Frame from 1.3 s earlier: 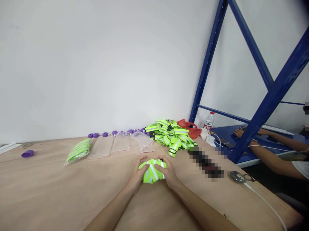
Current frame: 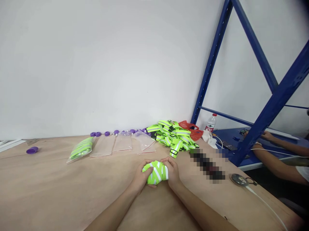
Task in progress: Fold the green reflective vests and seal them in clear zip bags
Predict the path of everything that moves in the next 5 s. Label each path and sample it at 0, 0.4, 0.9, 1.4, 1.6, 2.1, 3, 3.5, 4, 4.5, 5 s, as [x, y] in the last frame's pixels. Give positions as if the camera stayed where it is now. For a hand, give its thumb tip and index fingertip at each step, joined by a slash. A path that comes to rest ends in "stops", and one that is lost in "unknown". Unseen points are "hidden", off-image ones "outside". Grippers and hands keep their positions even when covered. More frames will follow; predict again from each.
folded green reflective vest: [155, 173] [154, 173] [153, 176] [154, 175] [155, 173] [159, 166] [158, 168] [158, 169] [158, 169] [157, 170] [160, 168]
clear zip bag: [103, 146] [103, 146] [103, 146] [103, 146] [103, 146] [103, 146] [104, 145] [108, 145] [121, 142] [135, 147] [140, 147]
left hand: [156, 166]/[154, 164] [155, 167]/[152, 163] [153, 168]/[151, 159] [152, 166]/[152, 156] [152, 165]/[152, 157] [123, 149]/[123, 142] [105, 157]/[107, 147] [105, 143]/[106, 141] [123, 143]/[125, 139] [139, 157]/[142, 148] [144, 163]/[153, 152]
right hand: [163, 161]/[162, 164] [158, 163]/[160, 164] [153, 172]/[149, 166] [153, 167]/[151, 166] [154, 165]/[153, 163] [159, 158]/[159, 158] [158, 160]/[159, 160] [159, 160]/[159, 160] [158, 160]/[158, 160] [160, 160]/[158, 160] [161, 158]/[161, 157]

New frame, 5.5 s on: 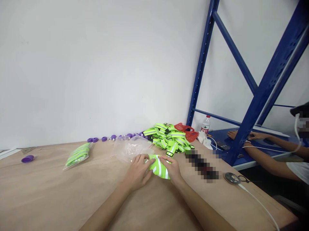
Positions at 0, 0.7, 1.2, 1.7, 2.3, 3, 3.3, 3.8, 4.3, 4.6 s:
folded green reflective vest: [159, 167] [159, 165] [161, 161] [156, 166] [153, 170] [151, 169] [149, 167] [141, 161] stops
clear zip bag: [136, 151] [141, 151] [144, 149] [138, 153] [134, 155] [136, 160] [134, 158] [133, 156] [137, 158] [137, 157]
left hand: [150, 170]/[155, 161] [161, 183]/[166, 166] [160, 192]/[162, 194] [156, 169]/[155, 163] [153, 167]/[151, 161] [160, 174]/[155, 164] [158, 172]/[153, 163] [150, 165]/[147, 161] stops
right hand: [159, 158]/[158, 157] [161, 156]/[160, 155] [165, 154]/[164, 152] [160, 157]/[159, 157] [156, 161]/[156, 161] [161, 160]/[161, 158] [159, 160]/[159, 155] [150, 166]/[148, 164] [149, 168]/[148, 165] [150, 166]/[149, 166]

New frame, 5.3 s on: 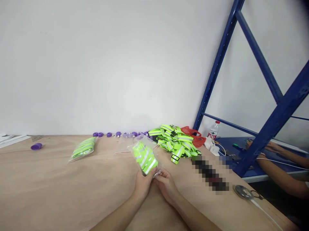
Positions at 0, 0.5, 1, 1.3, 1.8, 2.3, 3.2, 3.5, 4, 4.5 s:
folded green reflective vest: [145, 158] [144, 157] [148, 158] [149, 158] [156, 160] [157, 167] [158, 189] [158, 191] stops
clear zip bag: [144, 157] [143, 156] [147, 157] [148, 156] [155, 160] [159, 167] [159, 187] [159, 189] stops
left hand: [157, 168]/[154, 164] [155, 166]/[153, 165] [157, 169]/[155, 167] [158, 170]/[155, 166] [149, 163]/[147, 157] [157, 169]/[157, 161] [152, 163]/[156, 169] [152, 164]/[154, 171] [151, 163]/[153, 170] [148, 162]/[152, 167]
right hand: [154, 174]/[153, 169] [158, 165]/[155, 173] [160, 166]/[161, 171] [161, 166]/[162, 170] [167, 163]/[170, 169] [172, 158]/[169, 167] [165, 162]/[166, 169] stops

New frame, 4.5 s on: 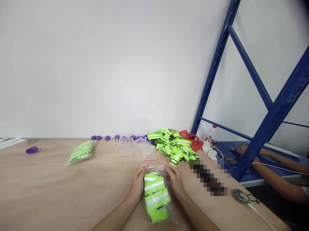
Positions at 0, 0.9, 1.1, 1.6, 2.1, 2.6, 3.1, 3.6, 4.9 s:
folded green reflective vest: [156, 196] [157, 198] [157, 200] [158, 203] [158, 203] [158, 202] [157, 202] [158, 203] [110, 151]
clear zip bag: [157, 194] [158, 197] [158, 198] [158, 200] [158, 201] [158, 200] [158, 199] [158, 200] [111, 151]
left hand: [147, 166]/[151, 171] [149, 167]/[152, 177] [152, 169]/[153, 178] [154, 170]/[154, 176] [156, 173]/[153, 177] [153, 171]/[149, 176] [153, 171]/[148, 176] [154, 172]/[152, 175] [108, 152]/[111, 150]

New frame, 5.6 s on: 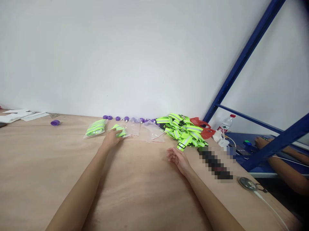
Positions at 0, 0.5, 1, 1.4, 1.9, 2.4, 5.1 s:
folded green reflective vest: [119, 131] [115, 126] stops
clear zip bag: [120, 132] [116, 127] [113, 126] stops
green reflective strap vest with black buckles: hidden hidden hidden hidden hidden [186, 137] [182, 127]
left hand: [123, 136]/[122, 131] [116, 136]/[119, 129] [114, 135]/[117, 133] [113, 138]/[113, 131] [112, 138]/[113, 132] [112, 138]/[113, 131] [164, 161]/[168, 156]
right hand: [172, 147]/[168, 151] [172, 148]/[168, 151] [171, 148]/[168, 151] [171, 149]/[169, 151] [175, 142]/[175, 143] [178, 132]/[186, 126] unknown

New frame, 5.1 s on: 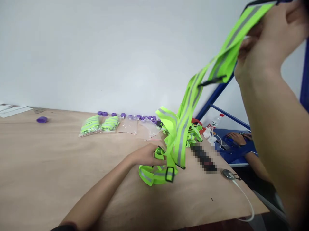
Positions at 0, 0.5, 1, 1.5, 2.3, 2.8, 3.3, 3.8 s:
green reflective strap vest with black buckles: [182, 132] [166, 141] [129, 146] [116, 146] [134, 168] [135, 175] [131, 167] [139, 165]
left hand: [166, 164]/[169, 158] [119, 120]/[116, 122] unknown

